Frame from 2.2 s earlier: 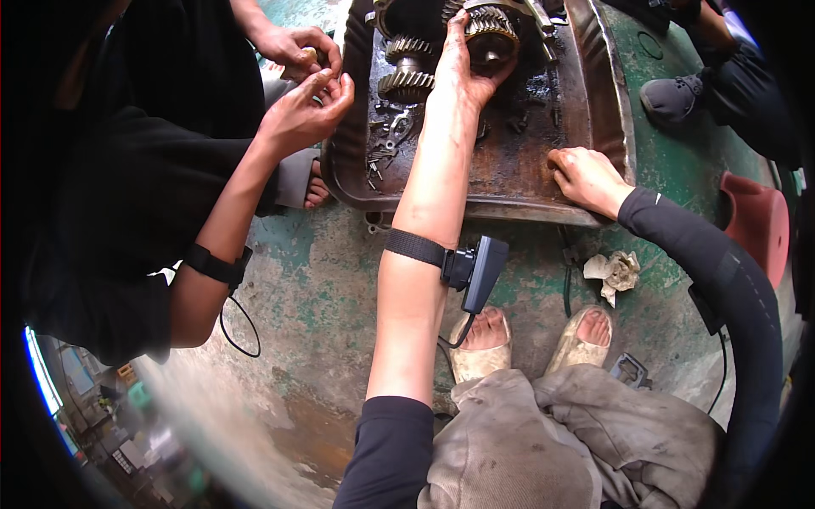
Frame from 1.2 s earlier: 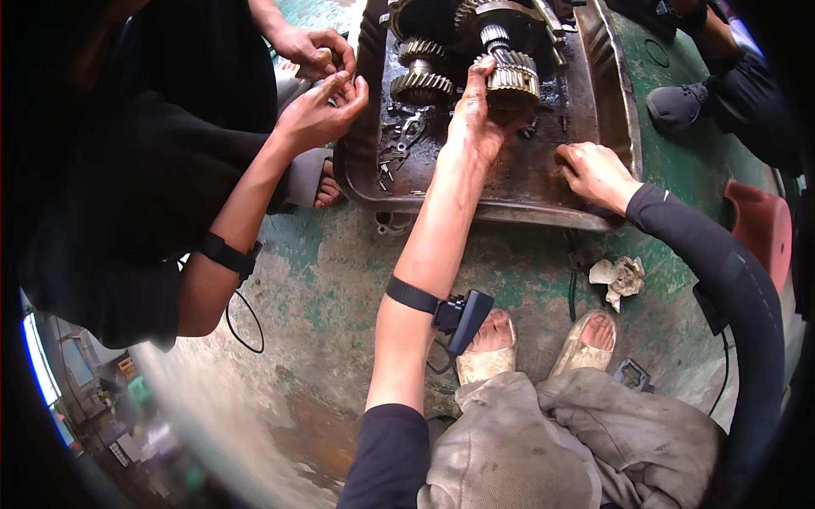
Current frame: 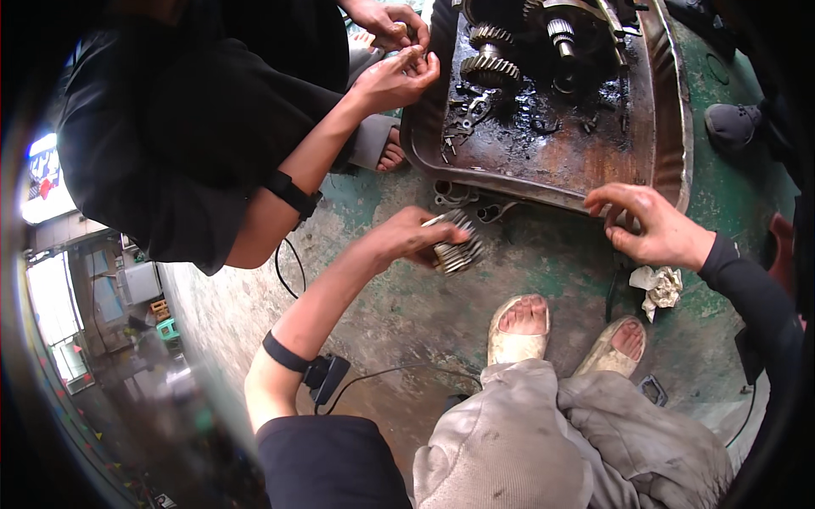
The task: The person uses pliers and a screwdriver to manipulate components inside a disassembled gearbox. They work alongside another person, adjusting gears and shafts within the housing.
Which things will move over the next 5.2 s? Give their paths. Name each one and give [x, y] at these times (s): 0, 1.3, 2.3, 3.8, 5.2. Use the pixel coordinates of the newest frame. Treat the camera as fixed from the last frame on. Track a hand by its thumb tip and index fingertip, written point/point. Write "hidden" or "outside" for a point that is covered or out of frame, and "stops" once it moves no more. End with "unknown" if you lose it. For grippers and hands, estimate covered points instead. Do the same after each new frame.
steel gear with brass toothed ring: [455, 242] hidden [639, 183] [634, 169] [634, 169]
green-handled snap ring pliers: [616, 277] hidden hidden hidden [573, 311]
left hand: [463, 235]/[449, 246] [583, 169]/[585, 154] [657, 196]/[632, 157] [581, 137]/[576, 129] [639, 198]/[636, 198]
right hand: [619, 232]/[594, 206] [611, 291]/[598, 275] [607, 323]/[598, 306] [602, 287]/[626, 269] [569, 326]/[565, 307]

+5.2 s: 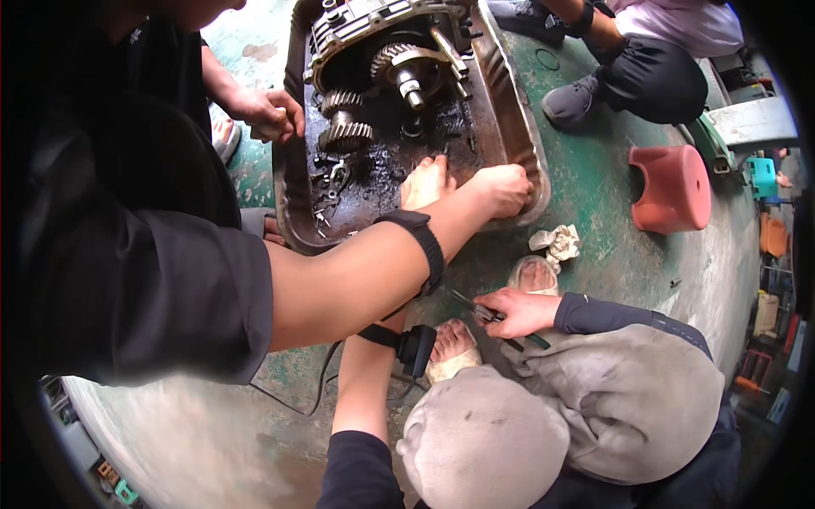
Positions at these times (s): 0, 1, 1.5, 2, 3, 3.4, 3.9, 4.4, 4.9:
green-handled snap ring pliers: [490, 316] [580, 159] [437, 93] [434, 97] [424, 91] stops
left hand: [503, 199]/[500, 200] [485, 174]/[485, 178] [395, 156]/[425, 163] [426, 140]/[457, 164] [420, 137]/[438, 144] [405, 134]/[428, 141] [393, 140]/[414, 140] [395, 139]/[416, 139] [383, 125]/[400, 137]
right hand: [494, 328]/[481, 316] [575, 185]/[595, 196] [441, 91]/[427, 119] [434, 97]/[420, 122] [445, 107]/[403, 118] [445, 101]/[410, 117] [436, 103]/[403, 112] [430, 104]/[397, 112] [432, 113]/[403, 111]

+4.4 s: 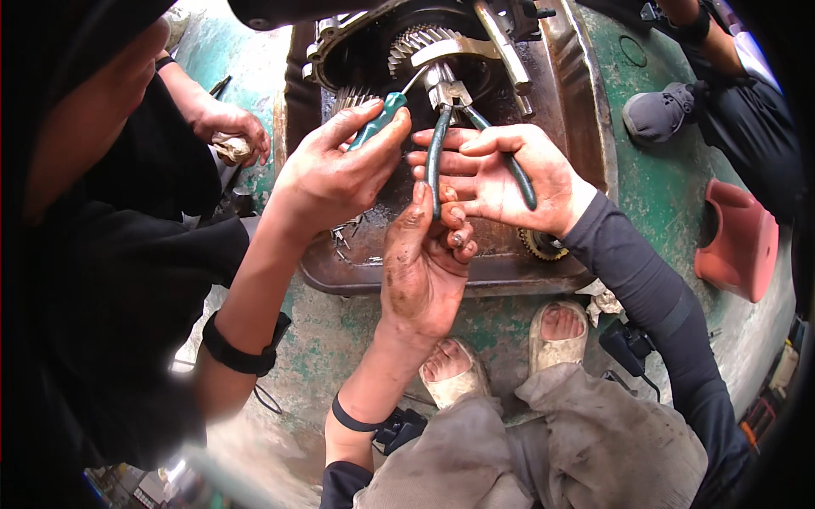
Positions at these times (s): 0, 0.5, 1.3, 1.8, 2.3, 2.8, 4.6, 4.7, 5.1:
left hand: [411, 190]/[442, 189] [397, 162]/[426, 168] [458, 112]/[470, 127] [455, 107]/[500, 129] [446, 99]/[494, 113] [449, 99]/[495, 116] [463, 135]/[495, 134] [464, 134]/[496, 132] [473, 137]/[479, 137]
right hand: [469, 128]/[422, 136] [470, 145]/[428, 141] [514, 159]/[438, 159] [523, 169]/[436, 163] [520, 165]/[434, 159] [516, 169]/[440, 161] [524, 183]/[445, 165] [525, 183]/[446, 165] [505, 166]/[442, 165]

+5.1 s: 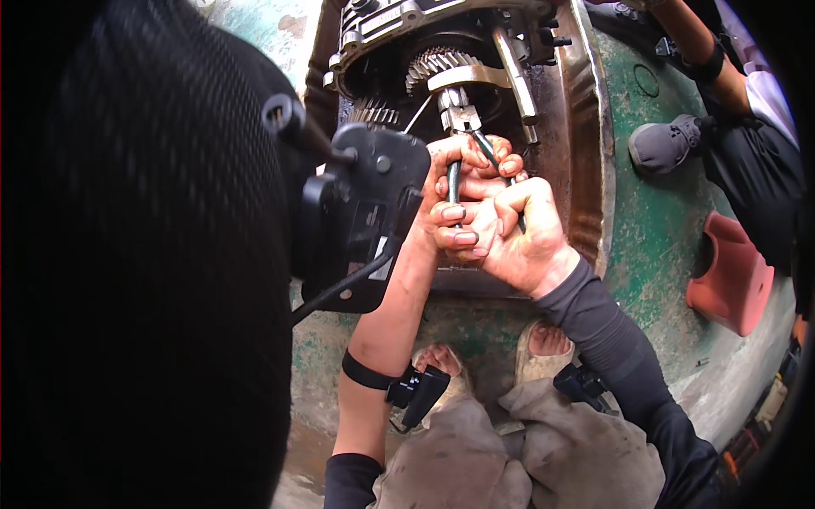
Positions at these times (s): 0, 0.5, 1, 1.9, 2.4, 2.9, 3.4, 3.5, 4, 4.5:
green-handled snap ring pliers: [463, 125] [467, 131] [470, 127] [482, 155] [503, 218] [496, 339] [482, 348] [478, 344] [458, 364] hidden
left hand: [478, 163]/[484, 162] [464, 159]/[486, 155] [470, 156]/[478, 156] [481, 168]/[502, 158] [523, 226]/[530, 219] [489, 352]/[476, 350] [475, 348]/[473, 335] [474, 344]/[472, 331] [475, 382]/[485, 366] [506, 360]/[504, 344]
right hand: [505, 193]/[447, 187] [499, 188]/[445, 188] [496, 185]/[446, 183] [507, 210]/[470, 204] [559, 293]/[489, 246] [518, 393]/[486, 367] [496, 374]/[497, 362] [498, 374]/[500, 367] [511, 221]/[492, 225] [527, 207]/[513, 204]

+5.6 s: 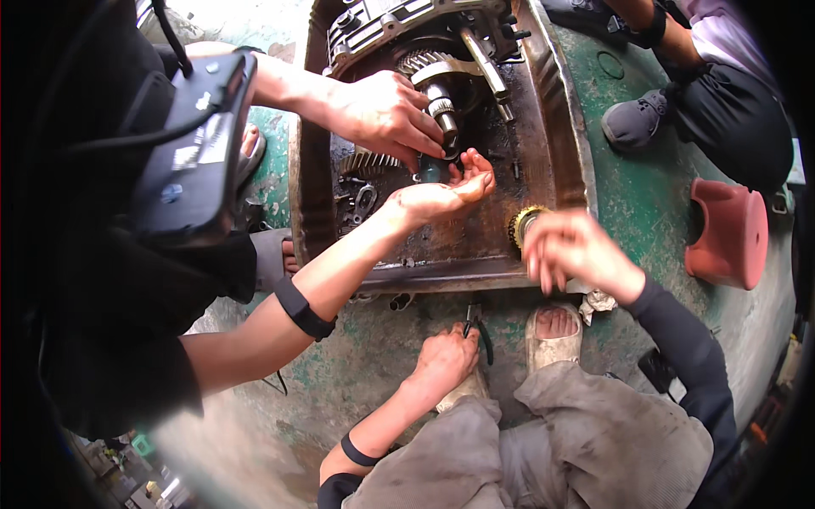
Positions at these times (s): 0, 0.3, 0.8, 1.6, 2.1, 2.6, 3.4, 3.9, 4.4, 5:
green-handled screwdriver: [430, 165] [430, 165] [430, 165] [430, 165] [430, 165] [434, 165] [440, 164] [438, 146] [437, 143] [438, 139]
left hand: [476, 349]/[469, 335] [472, 351]/[466, 337] [471, 345]/[470, 329] [469, 351]/[462, 335] [475, 307]/[473, 293] [446, 202]/[411, 155] [446, 190]/[425, 161] [451, 185]/[427, 156] stops
right hand: [549, 254]/[535, 259] [540, 165]/[519, 158] [610, 315]/[605, 307] [586, 303]/[597, 312] [448, 185]/[446, 185] [427, 155]/[424, 159] [433, 150]/[424, 149] [445, 148]/[434, 166] [427, 140]/[419, 157] [429, 137]/[429, 165]

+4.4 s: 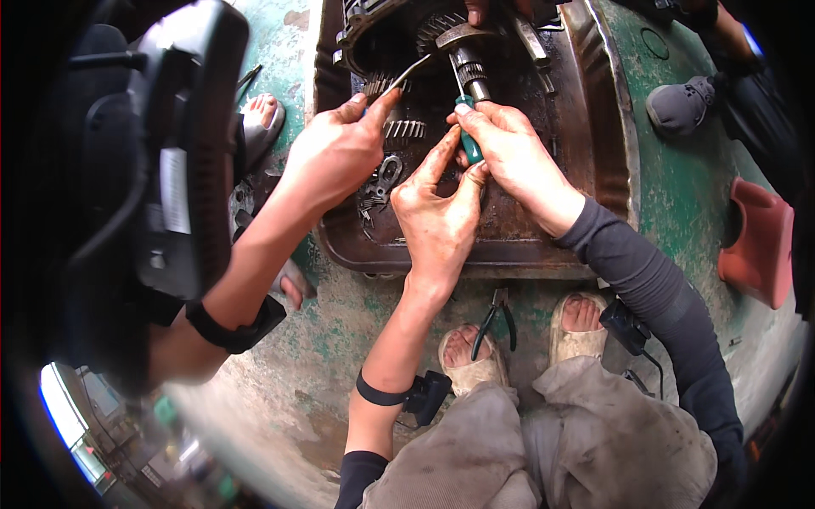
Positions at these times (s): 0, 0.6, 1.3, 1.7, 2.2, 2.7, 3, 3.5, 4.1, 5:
right hand: [456, 111]/[446, 129] [457, 108]/[458, 139] [464, 107]/[460, 138] [460, 107]/[458, 139] [460, 105]/[460, 138] [460, 105]/[461, 138] [459, 108]/[460, 139] [460, 111]/[448, 129] [460, 106]/[460, 139] [465, 109]/[466, 141]

